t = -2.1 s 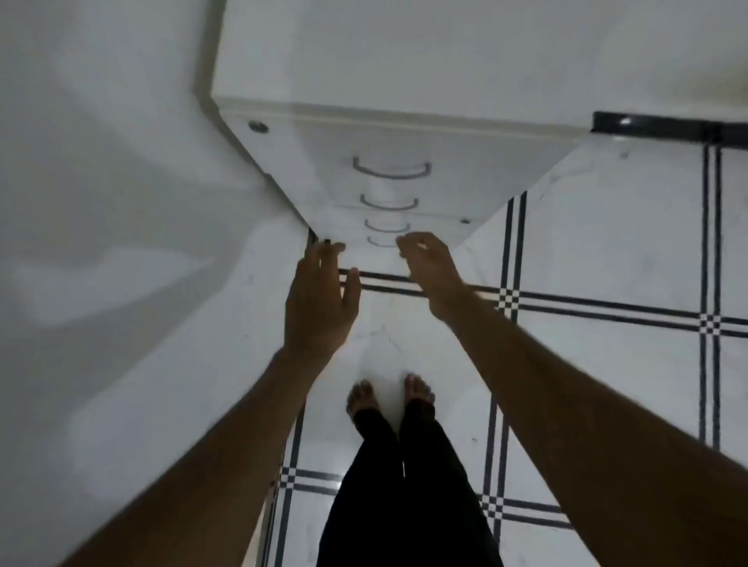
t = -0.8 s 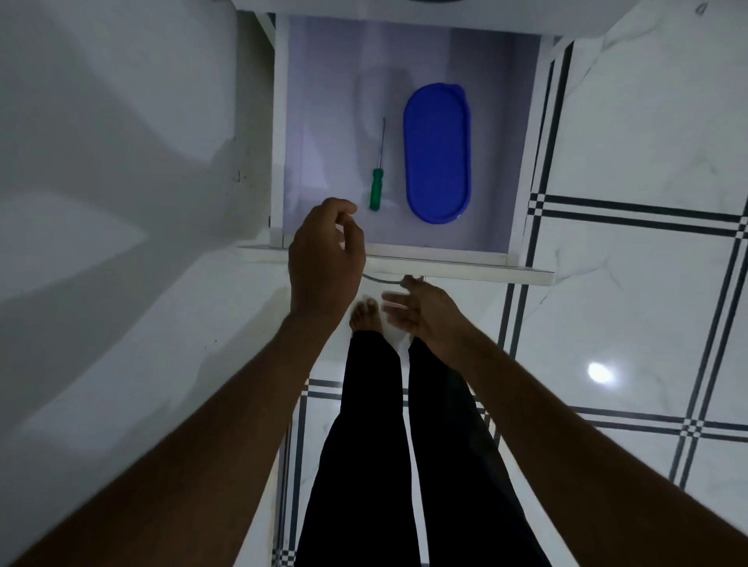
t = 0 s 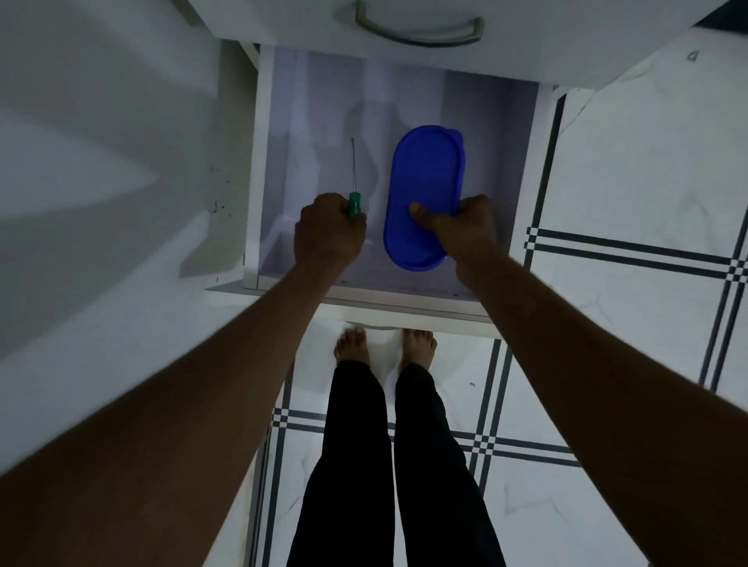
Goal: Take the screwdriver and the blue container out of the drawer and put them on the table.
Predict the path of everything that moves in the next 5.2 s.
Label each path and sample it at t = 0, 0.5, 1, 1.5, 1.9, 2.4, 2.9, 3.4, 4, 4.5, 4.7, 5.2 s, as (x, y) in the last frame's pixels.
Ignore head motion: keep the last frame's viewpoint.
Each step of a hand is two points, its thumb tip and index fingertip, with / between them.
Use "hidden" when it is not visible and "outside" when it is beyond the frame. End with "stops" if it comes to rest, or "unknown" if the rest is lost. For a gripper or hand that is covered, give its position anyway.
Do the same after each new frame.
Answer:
white drawer: (395, 210) (395, 210) (392, 204) (396, 147) (402, 105) (403, 96) (405, 103) (405, 103) hidden hidden hidden hidden
green-handled screwdriver: (354, 196) (260, 259) (230, 316) (270, 238) (292, 185) (294, 163) (326, 216) hidden hidden hidden hidden outside
oval container with blue lid: (423, 198) (402, 331) (338, 373) (364, 266) (379, 201) (381, 177) (482, 276) hidden hidden hidden hidden outside
left hand: (361, 206)/(350, 213) (273, 272)/(292, 273) (247, 325)/(259, 317) (287, 258)/(297, 251) (314, 208)/(317, 193) (316, 187)/(316, 176) (340, 246)/(344, 245) unknown
right hand: (409, 203)/(445, 207) (403, 352)/(404, 318) (336, 392)/(407, 306) (368, 285)/(432, 197) (390, 213)/(455, 116) (391, 190)/(454, 91) (497, 301)/(503, 234) unknown

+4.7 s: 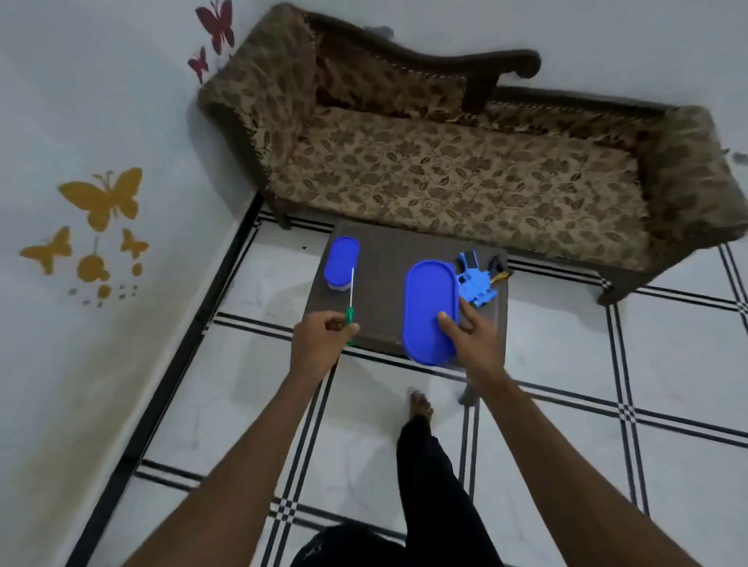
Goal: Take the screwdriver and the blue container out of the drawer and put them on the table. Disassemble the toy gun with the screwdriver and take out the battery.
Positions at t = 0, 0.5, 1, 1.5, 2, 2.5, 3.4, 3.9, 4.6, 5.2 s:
green-handled screwdriver: (351, 309) (377, 285) stops
oval container with blue lid: (430, 312) (408, 277) stops
left hand: (359, 326)/(351, 325) (381, 292)/(377, 293) (376, 292)/(368, 290) (413, 248)/(412, 249) (556, 215)/(546, 216) (545, 173)/(532, 176) (510, 211)/(498, 231) (516, 239)/(509, 256) (435, 282)/(437, 294) (428, 281)/(428, 293)
right hand: (440, 315)/(450, 298) (414, 279)/(419, 271) (411, 285)/(419, 279) (489, 245)/(490, 239) (655, 195)/(654, 188) (620, 143)/(611, 132) (474, 143)/(450, 151) (448, 198)/(426, 206) (389, 285)/(378, 299) (390, 284)/(376, 296)

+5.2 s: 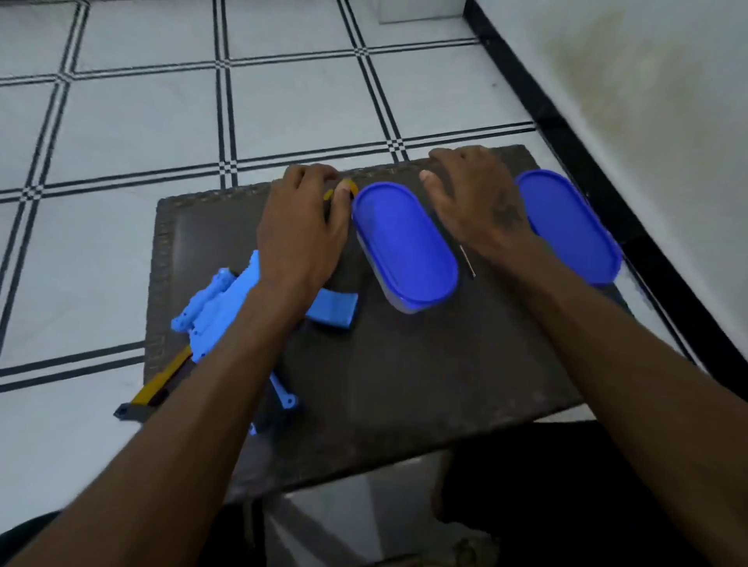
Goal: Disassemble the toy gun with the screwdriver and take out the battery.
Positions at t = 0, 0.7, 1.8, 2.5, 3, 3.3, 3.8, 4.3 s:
green-handled screwdriver: (463, 253) (463, 253) (463, 253) (463, 253) (459, 245) (457, 286) (451, 278) (467, 287)
oval container with blue lid: (404, 247) (403, 251) (455, 317) (550, 293) (559, 290) (566, 286) stops
oval container with blue lid: (568, 227) (555, 226) (519, 176) stops
blue toy gun: (240, 313) (240, 313) (240, 313) (240, 313) (240, 313) (240, 313) (259, 301) (311, 286)
black battery cover: (257, 397) (257, 397) (257, 397) (257, 397) (257, 397) (257, 397) (264, 387) (316, 374)
left hand: (341, 186)/(333, 186) (412, 275)/(375, 259) (466, 340)/(429, 302) (513, 297)/(510, 267) (477, 294)/(474, 264) (444, 348)/(452, 311) (238, 343)/(202, 300) (296, 321)/(265, 277)
right hand: (427, 175)/(436, 165) (544, 265)/(560, 220) (495, 312)/(492, 298) (601, 305)/(605, 280) (626, 272)/(623, 254) (527, 273)/(520, 253) (433, 288)/(433, 261) (464, 299)/(459, 273)

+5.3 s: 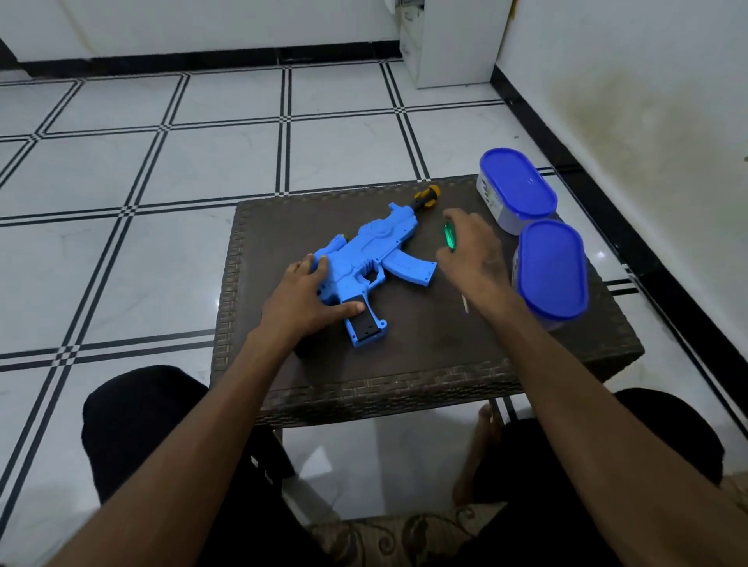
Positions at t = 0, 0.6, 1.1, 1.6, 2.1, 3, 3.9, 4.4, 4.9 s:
green-handled screwdriver: (453, 251) (388, 281) (382, 288) (377, 289) (360, 298) (366, 293) stops
blue toy gun: (356, 260) (330, 264) stops
left hand: (360, 306)/(323, 255) (365, 318)/(294, 268) stops
right hand: (447, 246)/(449, 208) (387, 274)/(396, 241) (382, 285)/(382, 250) (379, 286)/(379, 252) (358, 293)/(340, 265) (371, 280)/(353, 255) (365, 281)/(342, 261) (369, 281)/(350, 258) (376, 279)/(349, 259)

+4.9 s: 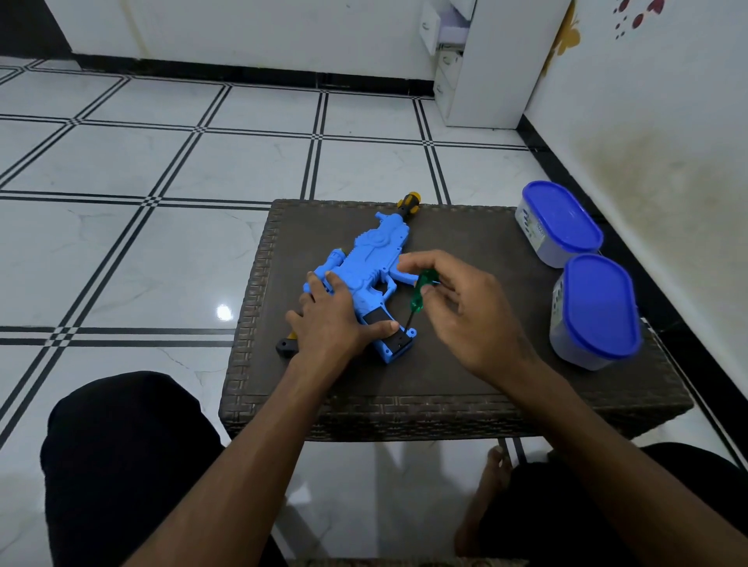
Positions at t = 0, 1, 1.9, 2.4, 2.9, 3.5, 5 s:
green-handled screwdriver: (418, 297) (413, 294) (430, 296) (497, 279) (512, 300) (500, 323) (485, 330)
blue toy gun: (366, 267) (365, 266) (366, 266) (366, 264) (367, 265) (368, 265) (346, 272)
tiny metal screw: hidden hidden hidden (454, 310) (452, 295) (466, 289) (467, 289)
left hand: (399, 324)/(329, 268) (397, 324)/(331, 268) (398, 324)/(331, 268) (397, 324)/(331, 268) (396, 324)/(332, 270) (397, 324)/(331, 269) (365, 325)/(334, 280)
right hand: (428, 286)/(403, 261) (402, 293)/(395, 271) (422, 290)/(415, 263) (493, 269)/(496, 247) (497, 295)/(515, 294) (488, 330)/(492, 313) (390, 331)/(406, 325)

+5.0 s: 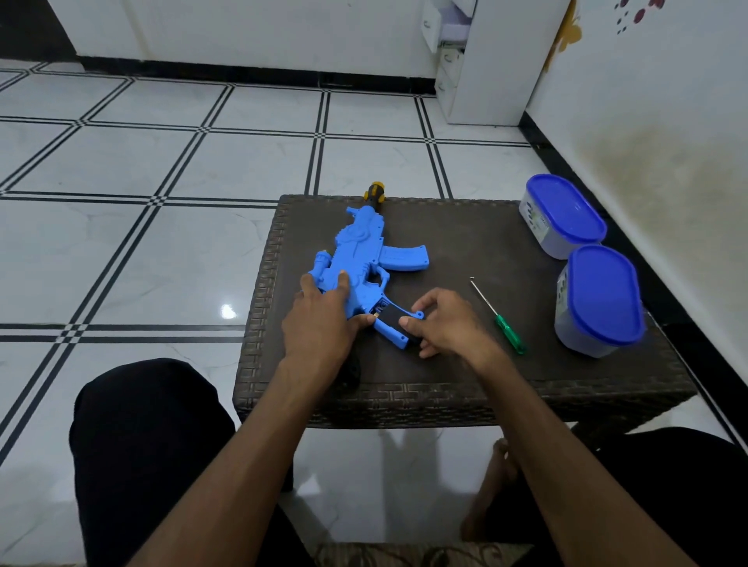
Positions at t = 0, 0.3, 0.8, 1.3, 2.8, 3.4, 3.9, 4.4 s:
green-handled screwdriver: (498, 317) (498, 317) (498, 317) (510, 316) (425, 285) (494, 304) (430, 301) (403, 285)
black battery cover: (396, 320) (452, 311) (459, 311) (456, 314) (456, 314) (456, 314) hidden hidden
left hand: (373, 314)/(343, 271) (368, 315)/(341, 269) (385, 324)/(378, 285) (389, 328)/(390, 302) (390, 327)/(390, 302) (388, 329)/(391, 304) (378, 325)/(365, 289) (376, 319)/(365, 291)
right hand: (398, 320)/(414, 314) (453, 310)/(459, 299) (449, 319)/(456, 313) (506, 337)/(511, 314) (429, 280)/(437, 274) (492, 285)/(495, 280) (415, 325)/(410, 306) (410, 326)/(397, 306)

